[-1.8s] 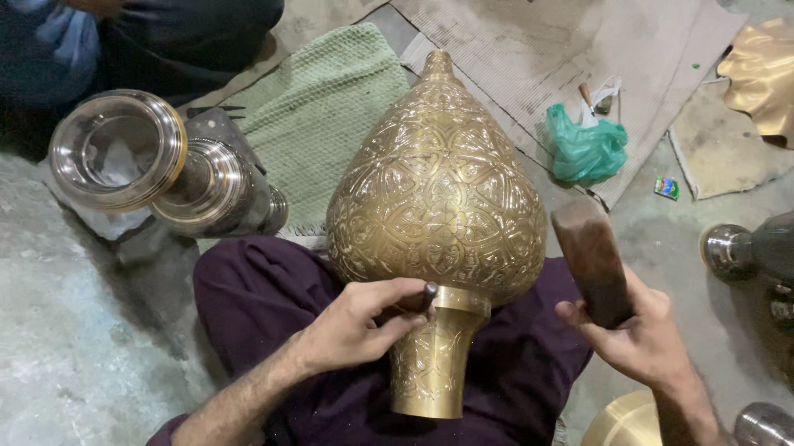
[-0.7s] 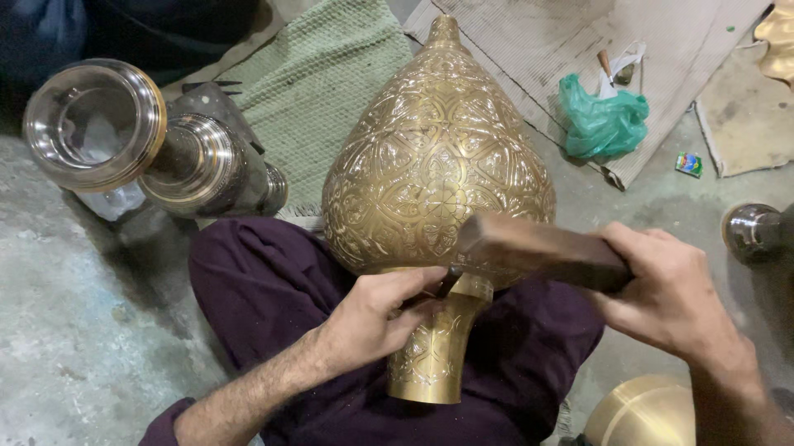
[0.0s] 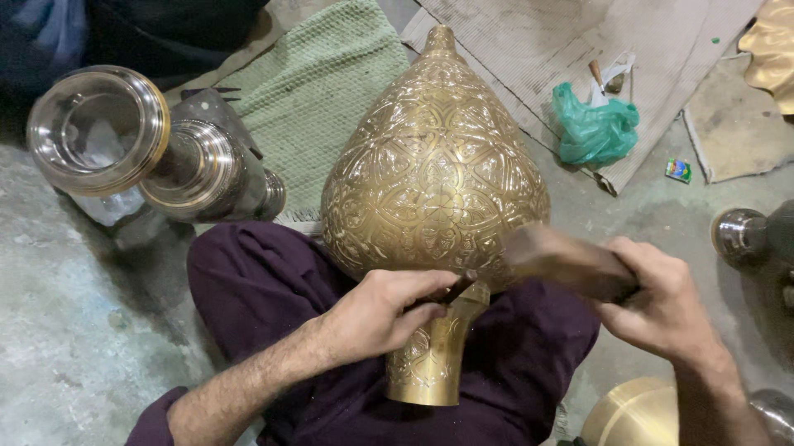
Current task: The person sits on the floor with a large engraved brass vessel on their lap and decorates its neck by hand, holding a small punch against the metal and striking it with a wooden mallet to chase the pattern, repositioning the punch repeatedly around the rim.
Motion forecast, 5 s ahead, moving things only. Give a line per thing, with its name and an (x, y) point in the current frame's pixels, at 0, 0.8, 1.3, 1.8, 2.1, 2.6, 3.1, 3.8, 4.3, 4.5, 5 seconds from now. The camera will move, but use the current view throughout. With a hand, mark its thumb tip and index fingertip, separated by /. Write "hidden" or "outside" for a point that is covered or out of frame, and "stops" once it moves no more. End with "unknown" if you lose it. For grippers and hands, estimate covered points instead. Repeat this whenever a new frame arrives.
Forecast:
wooden mallet: (577, 265) (551, 300) (541, 279) (557, 267) (581, 280) (547, 276) (593, 278) (622, 304) (556, 366) (546, 369) (556, 287)
small metal punch: (458, 289) (469, 305) (463, 291) (465, 292) (469, 294) (465, 294) (473, 298) (484, 318) (481, 349) (470, 351) (475, 309)
left hand: (439, 314)/(458, 280) (447, 326)/(473, 300) (446, 320)/(464, 285) (444, 316)/(466, 284) (447, 320)/(467, 287) (443, 316)/(465, 281) (447, 321)/(470, 288) (438, 330)/(479, 311) (425, 349)/(483, 338) (425, 349)/(479, 343) (438, 329)/(476, 301)
right hand: (577, 293)/(589, 270) (581, 322)/(586, 293) (568, 308)/(572, 278) (563, 294)/(573, 274) (564, 300)/(584, 278) (565, 295)/(572, 261) (556, 304)/(564, 273) (563, 315)/(579, 295) (553, 343)/(578, 326) (553, 347)/(575, 329) (574, 315)/(584, 286)

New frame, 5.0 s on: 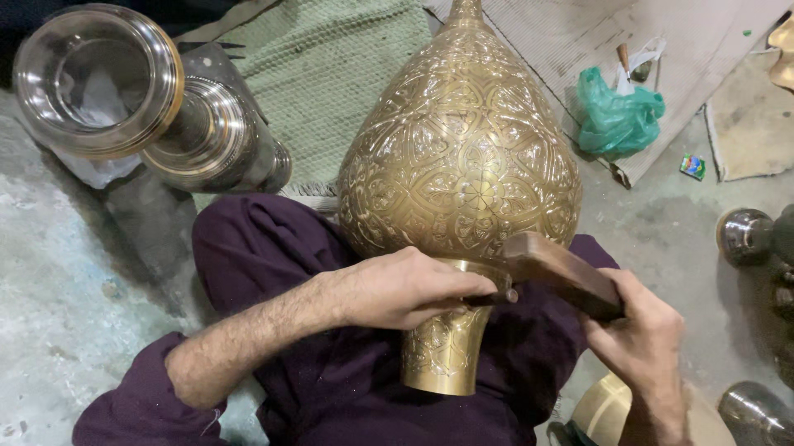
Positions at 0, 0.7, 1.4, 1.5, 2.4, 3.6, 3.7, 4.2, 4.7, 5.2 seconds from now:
wooden mallet: (567, 278) (561, 266) (521, 194) (508, 230) (397, 242) (571, 264) (599, 262) (628, 287) (560, 325) (566, 275)
small metal punch: (494, 299) (474, 285) (436, 271) (429, 272) (398, 305) (474, 284) (478, 289) (495, 295) (490, 319) (450, 277)
left hand: (454, 316)/(495, 291) (449, 305)/(476, 269) (438, 301)/(438, 268) (436, 300)/(433, 268) (423, 313)/(411, 298) (455, 306)/(475, 267) (455, 309)/(483, 272) (467, 316)/(494, 290) (438, 333)/(498, 312) (453, 303)/(458, 266)
right hand: (583, 307)/(596, 278) (592, 296)/(605, 256) (588, 252)/(595, 217) (589, 246)/(578, 208) (502, 237)/(486, 205) (606, 291)/(611, 247) (594, 295)/(608, 256) (583, 315)/(600, 299) (584, 338)/(607, 306) (577, 304)/(590, 275)

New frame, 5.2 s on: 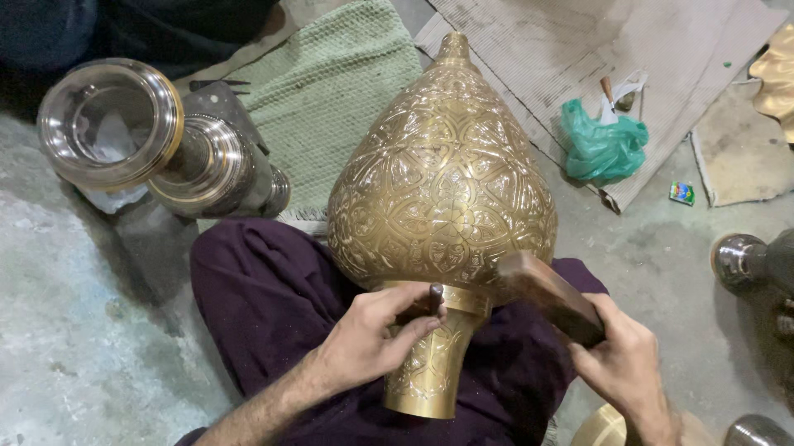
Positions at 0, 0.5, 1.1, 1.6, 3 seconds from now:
wooden mallet: (555, 299) (507, 266) (499, 254) (493, 257) (464, 259)
small metal punch: (434, 300) (439, 297) (438, 296) (432, 294) (405, 308)
left hand: (436, 326)/(442, 289) (435, 323)/(434, 287) (434, 324)/(433, 285) (432, 320)/(425, 287) (420, 326)/(411, 301)
right hand: (566, 328)/(578, 299) (545, 294)/(558, 257) (545, 285)/(558, 254) (563, 280)/(549, 242) (542, 273)/(545, 240)

